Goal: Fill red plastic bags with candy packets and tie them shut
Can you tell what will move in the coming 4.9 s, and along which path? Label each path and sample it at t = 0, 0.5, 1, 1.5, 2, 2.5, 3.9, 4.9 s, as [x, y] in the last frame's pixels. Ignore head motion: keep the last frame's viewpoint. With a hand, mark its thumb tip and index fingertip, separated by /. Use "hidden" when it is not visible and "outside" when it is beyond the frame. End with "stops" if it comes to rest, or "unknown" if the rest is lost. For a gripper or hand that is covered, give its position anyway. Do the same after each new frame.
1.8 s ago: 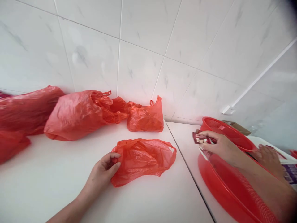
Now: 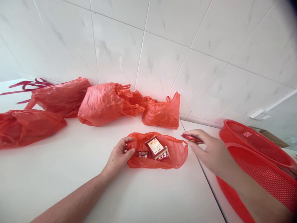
red plastic bag: [157, 151] [155, 152] [150, 149] [149, 133] [154, 128] [149, 135] [153, 137] [154, 142]
red candy packet: [191, 138] [143, 150] hidden hidden hidden hidden hidden hidden
left hand: [137, 147]/[134, 140] [135, 151]/[131, 133] [122, 144]/[122, 128] [120, 126]/[120, 108] [135, 104]/[132, 95] [149, 115]/[156, 118] [149, 123]/[149, 126] [151, 163]/[161, 139]
right hand: [191, 142]/[185, 136] [174, 145]/[186, 133] [181, 144]/[178, 143] [183, 120]/[182, 122] [179, 109]/[177, 111] [151, 120]/[147, 114] [160, 120]/[153, 116] [165, 125]/[163, 130]

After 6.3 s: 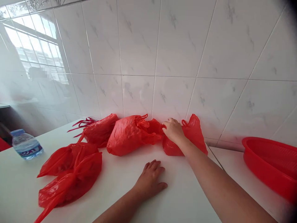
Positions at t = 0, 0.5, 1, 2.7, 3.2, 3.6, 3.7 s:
red plastic bag: [156, 127] [155, 122] [174, 167] [164, 199] [166, 199] outside outside
left hand: [164, 188]/[165, 171] [160, 183]/[163, 172] [162, 173]/[157, 154] outside [139, 189]/[145, 183] [149, 221]/[158, 210] [151, 220]/[161, 209]
right hand: [165, 128]/[163, 126] [166, 116]/[167, 111] [186, 214]/[176, 188] [182, 201]/[184, 208] outside [199, 215]/[188, 211] [200, 217]/[189, 217]

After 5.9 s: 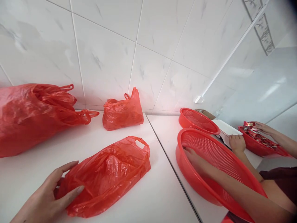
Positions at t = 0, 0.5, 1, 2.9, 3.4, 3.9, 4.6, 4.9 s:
red plastic bag: hidden hidden hidden [114, 181] [118, 179] [117, 181] [109, 144] [104, 152]
handful of red and pink candy packets: hidden hidden [189, 139] [112, 172] stops

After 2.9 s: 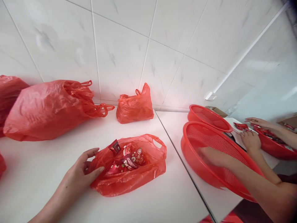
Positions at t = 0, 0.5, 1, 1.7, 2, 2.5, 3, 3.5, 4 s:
red plastic bag: [130, 166] [134, 164] [134, 165] [131, 133] [128, 139] [131, 145] [131, 143] [129, 146] [131, 144]
left hand: [105, 163]/[98, 151] [103, 166]/[98, 150] [97, 168]/[93, 156] [63, 91]/[50, 82] [109, 115]/[110, 96] [125, 136]/[131, 127] [118, 133]/[121, 130] [120, 133]/[124, 140] [120, 135]/[125, 140]

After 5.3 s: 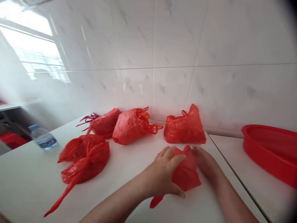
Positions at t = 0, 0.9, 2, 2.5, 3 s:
red plastic bag: [88, 164] [96, 149] [24, 165] hidden hidden
red plastic bag: [185, 172] [107, 172] [50, 155] outside hidden
knotted red plastic bag: [75, 148] [75, 148] outside hidden hidden
left hand: [184, 199]/[187, 158] [88, 170]/[97, 152] [37, 142]/[41, 142] unknown
right hand: [194, 147]/[192, 148] [188, 153]/[188, 150] stops

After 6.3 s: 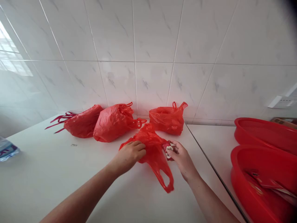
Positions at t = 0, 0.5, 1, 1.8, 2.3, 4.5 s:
crumpled wad of red bags: [146, 141] [138, 147] [137, 146] [137, 127] [139, 130] [139, 130]
red plastic bag: [155, 148] [158, 144] [164, 150] [158, 150] [164, 153] [171, 174]

